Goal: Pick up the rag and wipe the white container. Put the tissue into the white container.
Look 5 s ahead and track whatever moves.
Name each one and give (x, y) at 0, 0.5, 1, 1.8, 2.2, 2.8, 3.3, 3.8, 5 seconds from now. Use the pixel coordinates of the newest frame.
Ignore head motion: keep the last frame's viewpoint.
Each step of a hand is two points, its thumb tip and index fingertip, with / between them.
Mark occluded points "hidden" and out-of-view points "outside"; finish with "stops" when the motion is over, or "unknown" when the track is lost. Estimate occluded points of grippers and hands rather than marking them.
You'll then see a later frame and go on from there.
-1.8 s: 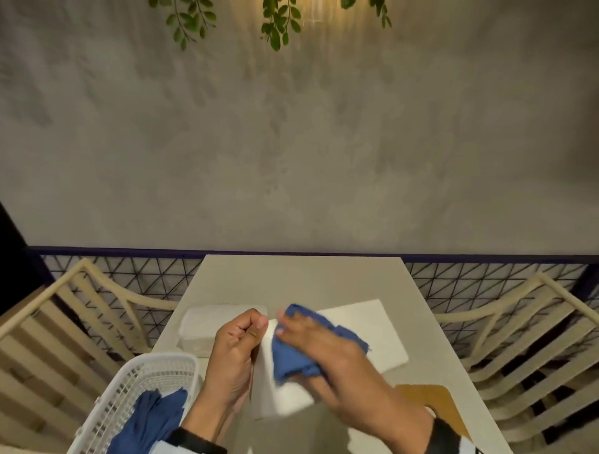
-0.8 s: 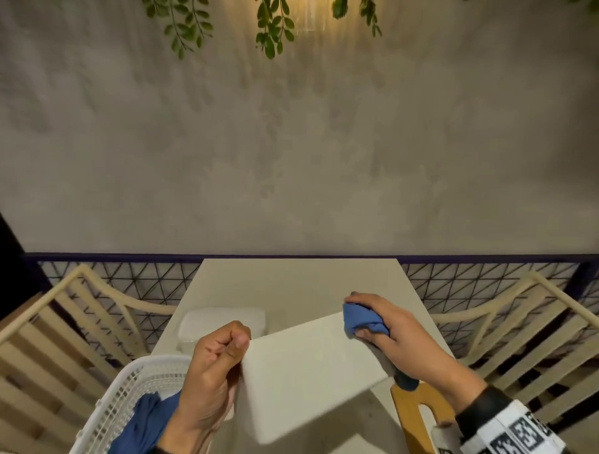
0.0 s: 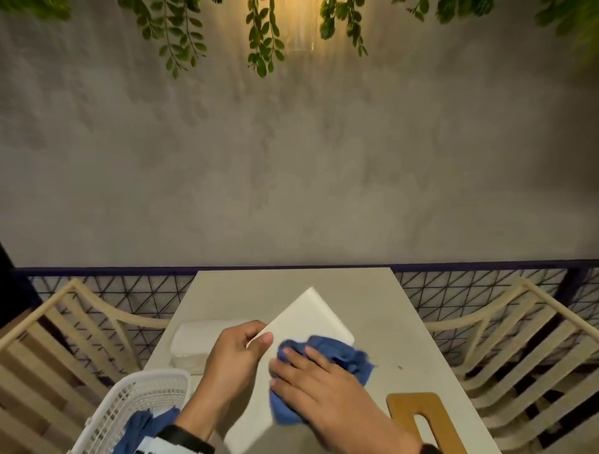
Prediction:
blue rag: (323, 365) (336, 320) (348, 323) (354, 341) (381, 397) (380, 398) (370, 389) (358, 407) (141, 449)
white rectangular container: (288, 360) (291, 365) (313, 374) (324, 390) (315, 403) (315, 405) (316, 385) stops
clear plastic tissue wrapper: (201, 346) (201, 346) (201, 346) (201, 346) (201, 346) (201, 346) (201, 346) (201, 346) (186, 333)
left hand: (277, 334)/(278, 342) (274, 336)/(281, 338) (298, 350)/(296, 356) (318, 359)/(279, 368) (306, 403)/(270, 398) (259, 381)/(258, 393) (263, 375)/(271, 375) (307, 392)/(309, 379) (182, 325)/(168, 320)
right hand: (292, 397)/(274, 371) (326, 320)/(307, 293) (328, 315)/(321, 305) (349, 332)/(339, 344) (351, 383)/(352, 374) (381, 391)/(372, 379) (370, 386)/(363, 375) (343, 364)/(355, 385) (232, 318)/(244, 309)

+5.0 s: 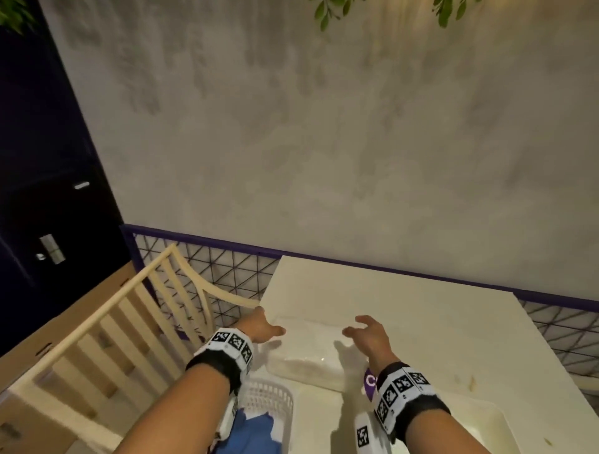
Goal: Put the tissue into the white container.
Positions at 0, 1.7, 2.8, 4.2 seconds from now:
stack of white tissues: (314, 348) outside outside outside
clear plastic tissue wrapper: (314, 356) outside outside outside
left hand: (289, 329)/(270, 316) outside outside outside
right hand: (342, 330)/(352, 320) outside outside outside

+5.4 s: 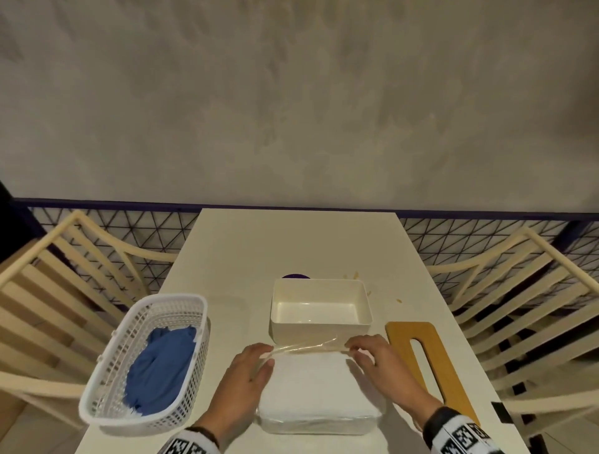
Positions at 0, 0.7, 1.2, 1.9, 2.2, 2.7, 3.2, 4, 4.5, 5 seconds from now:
stack of white tissues: (318, 388) (306, 387) (305, 389) (305, 395) (309, 396) (310, 398) (310, 381) (324, 293) (325, 284) (323, 291)
clear plastic tissue wrapper: (318, 388) (308, 417) (308, 423) (307, 434) (306, 436) (299, 436) (313, 375) stops
left hand: (269, 358)/(274, 348) (281, 445)/(268, 352) (281, 439)/(270, 354) (289, 434)/(272, 354) (290, 438)/(274, 354) (257, 429)/(262, 356) (262, 316)/(286, 320) (294, 281)/(288, 288) (283, 281)/(280, 291) (288, 293)/(280, 291)
right hand: (357, 351)/(347, 344) (320, 382)/(318, 362) (320, 390)/(318, 355) (325, 398)/(309, 354) (319, 403)/(306, 360) (322, 403)/(304, 370) (329, 378)/(311, 348) (372, 284)/(363, 288) (354, 285)/(366, 288) (349, 300)/(357, 297)

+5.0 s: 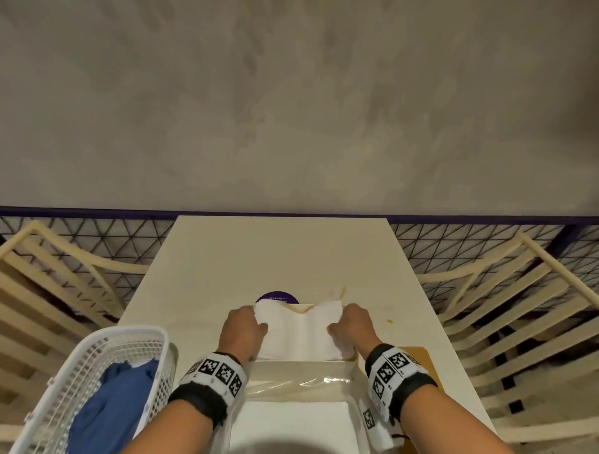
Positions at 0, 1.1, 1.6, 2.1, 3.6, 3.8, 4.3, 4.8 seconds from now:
stack of white tissues: (299, 330) (295, 334) (296, 376) stops
stack of white tissues: (292, 427) (292, 427) (292, 427) (277, 435) (285, 418) (284, 404) (291, 411) (307, 415)
clear plastic tissue wrapper: (294, 412) (294, 412) (294, 412) (277, 435) outside outside (297, 397) (297, 397)
left hand: (263, 322)/(255, 319) (265, 334)/(270, 314) outside/(216, 423) outside/(250, 397) outside/(229, 426) outside/(244, 412) (222, 420)/(241, 361) (298, 425)/(287, 357)
right hand: (332, 328)/(341, 326) (331, 339)/(329, 327) outside/(306, 423) outside/(288, 409) (290, 445)/(259, 395) (283, 434)/(257, 373) (288, 436)/(258, 384) (298, 435)/(277, 391)

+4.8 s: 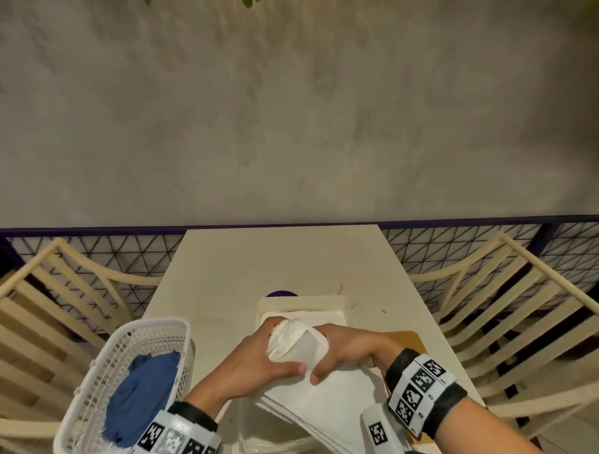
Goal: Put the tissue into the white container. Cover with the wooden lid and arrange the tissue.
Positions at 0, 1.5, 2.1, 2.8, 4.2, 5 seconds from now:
stack of white tissues: (314, 384) (307, 314) (304, 318) (301, 321) (289, 300) (289, 300)
slotted wooden lid: (408, 360) (408, 360) (408, 360) (408, 360) (371, 353) (302, 310)
left hand: (307, 365)/(296, 321) (275, 310)/(263, 291) (269, 340)/(287, 310) (266, 326)/(279, 305) (319, 323)/(321, 318) (263, 312)/(258, 307)
right hand: (307, 380)/(288, 351) (343, 303)/(346, 294) (338, 330)/(330, 313) (336, 334)/(320, 304) (371, 342)/(355, 305) (350, 323)/(349, 318)

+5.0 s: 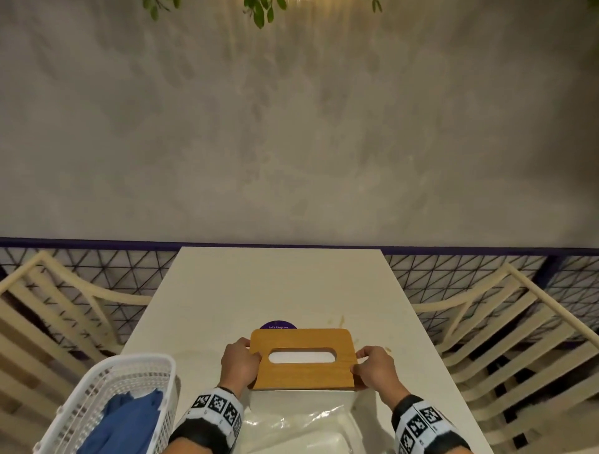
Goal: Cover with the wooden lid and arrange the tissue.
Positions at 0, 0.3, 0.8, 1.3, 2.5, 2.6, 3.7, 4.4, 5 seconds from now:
stack of white tissues: (301, 357) (301, 357) (301, 357) (301, 357) (301, 357) (301, 357) (301, 357) (298, 343) (297, 342)
left hand: (257, 351)/(252, 344) (259, 351)/(250, 339) (269, 386)/(274, 328) (264, 387)/(274, 331) (265, 387)/(264, 335) (266, 387)/(265, 335) (267, 390)/(266, 336) (281, 372)/(273, 335) (286, 356)/(287, 354)
right hand: (354, 368)/(352, 363) (360, 371)/(358, 350) (343, 389)/(332, 330) (345, 390)/(331, 334) (298, 354)/(294, 361) (299, 354)/(296, 362) (297, 359)/(295, 363) (302, 346)/(302, 346) (302, 363)/(301, 353)

